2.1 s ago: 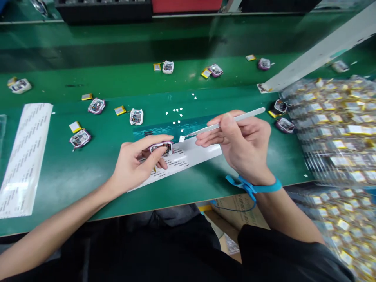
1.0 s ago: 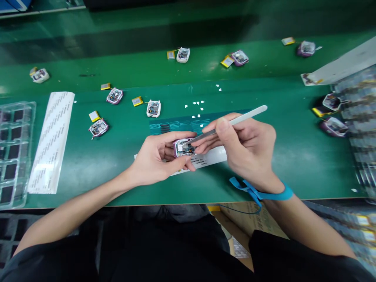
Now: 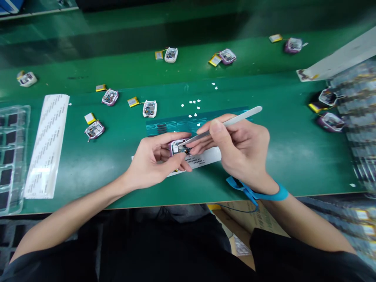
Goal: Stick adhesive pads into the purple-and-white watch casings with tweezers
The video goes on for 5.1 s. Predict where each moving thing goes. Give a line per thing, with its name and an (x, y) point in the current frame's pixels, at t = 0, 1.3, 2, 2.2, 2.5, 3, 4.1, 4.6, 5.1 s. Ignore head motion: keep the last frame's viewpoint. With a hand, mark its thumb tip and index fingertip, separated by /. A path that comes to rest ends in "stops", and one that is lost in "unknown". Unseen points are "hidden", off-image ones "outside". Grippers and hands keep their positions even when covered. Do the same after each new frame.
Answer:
metal tweezers: (222, 126) (202, 123) (186, 158) (182, 160) (179, 164) (177, 172) (192, 158) (187, 157) (186, 161)
purple-and-white watch casing with battery: (180, 147) (173, 138) (136, 114) (136, 118) (137, 122) (140, 125) (86, 51) (57, 70) (57, 70)
white watch casing with battery: (171, 55) (171, 55) (171, 55) (171, 55) (171, 55) (171, 55) (171, 55) (138, 43) (117, 62)
left hand: (189, 156)/(194, 138) (158, 141)/(171, 143) (150, 120)/(139, 127) (151, 122)/(139, 132) (148, 125)/(139, 133) (154, 127)/(141, 137) (101, 77)/(97, 70) (138, 61)/(136, 58) (120, 68)/(104, 74)
right hand: (207, 121)/(199, 133) (189, 122)/(175, 123) (181, 152)/(168, 150) (177, 156)/(167, 151) (177, 159)/(164, 153) (175, 167)/(161, 157) (182, 151)/(175, 146) (185, 150)/(173, 145) (174, 159)/(171, 151)

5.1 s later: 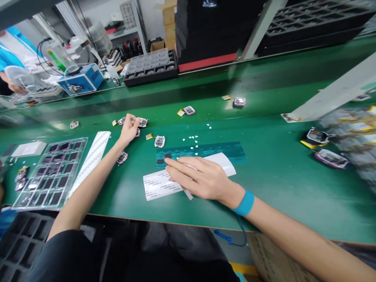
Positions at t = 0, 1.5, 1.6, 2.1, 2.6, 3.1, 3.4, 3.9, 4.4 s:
metal tweezers: (179, 179) (186, 187) (185, 185) (190, 185) (190, 182) (188, 181) (188, 182) (181, 188) (189, 166)
white watch casing with battery: (142, 123) (160, 168) (160, 167) (165, 170) (166, 171) (163, 168) (164, 168) (165, 168) (166, 173)
left hand: (144, 117)/(135, 120) (168, 168)/(170, 165) (169, 167)/(169, 164) (175, 170)/(176, 165) (175, 171)/(176, 167) (173, 167)/(168, 163) (174, 168)/(168, 164) (173, 170)/(168, 168) (174, 176)/(170, 172)
right hand: (170, 176)/(169, 170) (183, 169)/(173, 170) (181, 168)/(172, 169) (181, 168)/(172, 163) (187, 160)/(176, 156) (183, 165)/(175, 163) (185, 166)/(174, 164) (182, 172)/(170, 163) (170, 170)/(171, 169)

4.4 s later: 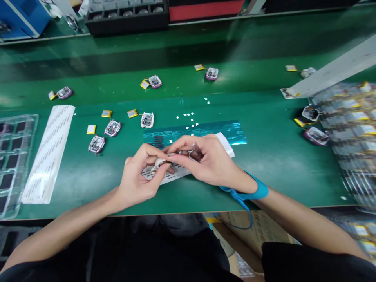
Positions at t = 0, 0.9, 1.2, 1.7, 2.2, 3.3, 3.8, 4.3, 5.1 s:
metal tweezers: (189, 152) (217, 142) (215, 143) (216, 140) (197, 135) (199, 125) (183, 132) (199, 135) (182, 171)
white watch casing with battery: (160, 164) (177, 169) (177, 168) (177, 168) (165, 159) (141, 129) (158, 143) (152, 140) (139, 134)
small white adhesive pad: hidden hidden hidden (188, 156) (164, 162) hidden hidden hidden hidden
left hand: (169, 165)/(165, 160) (174, 170)/(180, 168) (174, 168)/(176, 170) (174, 169)/(179, 170) (176, 167)/(176, 145) (144, 130)/(149, 123) (156, 143)/(162, 146) unknown
right hand: (165, 159)/(165, 156) (204, 138)/(199, 151) (202, 139)/(197, 155) (210, 135)/(199, 149) (179, 135)/(177, 152) (178, 128)/(171, 138) (170, 134)/(166, 145) (186, 130)/(173, 122) (170, 161)/(160, 155)

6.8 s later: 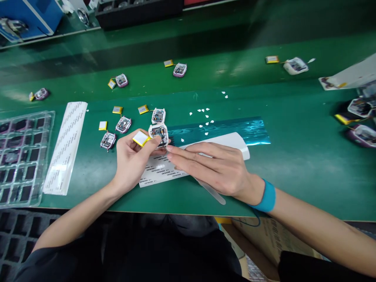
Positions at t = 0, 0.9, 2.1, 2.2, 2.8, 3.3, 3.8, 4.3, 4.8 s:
metal tweezers: (196, 175) (205, 164) (210, 162) (209, 165) (211, 165) (207, 164) (207, 168) (206, 158) (203, 165)
white watch casing with battery: (158, 136) (127, 98) (72, 94) stops
purple-and-white watch casing with battery: (122, 81) (122, 81) (183, 142) (182, 142) (176, 145) (176, 152) (178, 156) (178, 152) (180, 154)
left hand: (164, 136)/(154, 145) (136, 99)/(124, 92) (185, 144)/(192, 134) (184, 145)/(192, 133) (183, 140)/(186, 139) (183, 146)/(186, 149) (190, 149)/(185, 153) (182, 149)/(180, 139) (184, 151)/(180, 143)
right hand: (181, 164)/(169, 159) (192, 152)/(181, 145) (189, 145)/(190, 140) (190, 146)/(188, 142) (195, 148)/(185, 148) (198, 144)/(187, 145) (199, 146)/(185, 145) (206, 135)/(185, 127) (201, 143)/(186, 140)

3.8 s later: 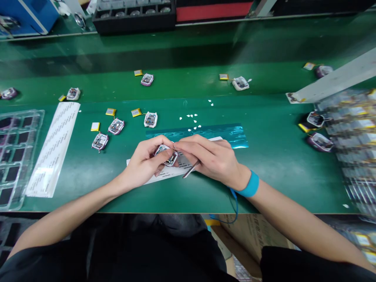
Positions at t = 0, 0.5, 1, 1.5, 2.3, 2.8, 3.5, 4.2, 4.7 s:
metal tweezers: (193, 168) (192, 159) (190, 165) (187, 170) (197, 151) (223, 118) (206, 136) (215, 119) (209, 132)
purple-and-white watch casing with battery: (166, 155) (166, 152) (168, 153) (165, 151) (172, 155) (178, 159) (177, 160) (175, 158) (174, 153)
small white adhesive pad: hidden hidden hidden hidden hidden hidden (189, 157) (184, 139) (174, 153)
left hand: (178, 150)/(174, 154) (171, 150)/(169, 142) (173, 152)/(169, 145) (172, 150)/(169, 145) (178, 154)/(172, 149) (178, 158)/(186, 156) (176, 160)/(184, 159) (179, 155)/(186, 154) (184, 164)/(186, 145)
right hand: (186, 148)/(174, 147) (193, 138)/(174, 130) (188, 145)/(175, 142) (188, 149)/(175, 146) (177, 149)/(170, 150) (201, 114)/(194, 121) (189, 146)/(191, 151) (198, 120)/(195, 131) (185, 135)/(185, 147)

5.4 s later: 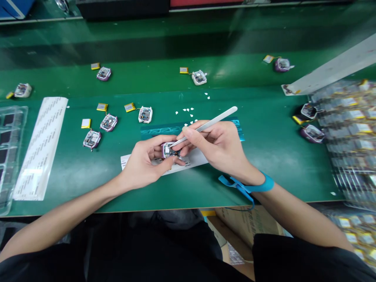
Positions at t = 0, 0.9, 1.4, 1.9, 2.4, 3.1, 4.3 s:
metal tweezers: (204, 127) (181, 142) (177, 141) (197, 134) (186, 161) (183, 169) (187, 160)
purple-and-white watch casing with battery: (170, 150) (159, 150) (154, 150) (138, 107) (147, 127) (148, 134) (123, 93)
right hand: (179, 131)/(178, 147) (170, 144)/(159, 138) (171, 137)/(158, 136) (186, 132)/(170, 121) (176, 149)/(161, 147) (170, 157)/(159, 155) (179, 149)/(166, 144)

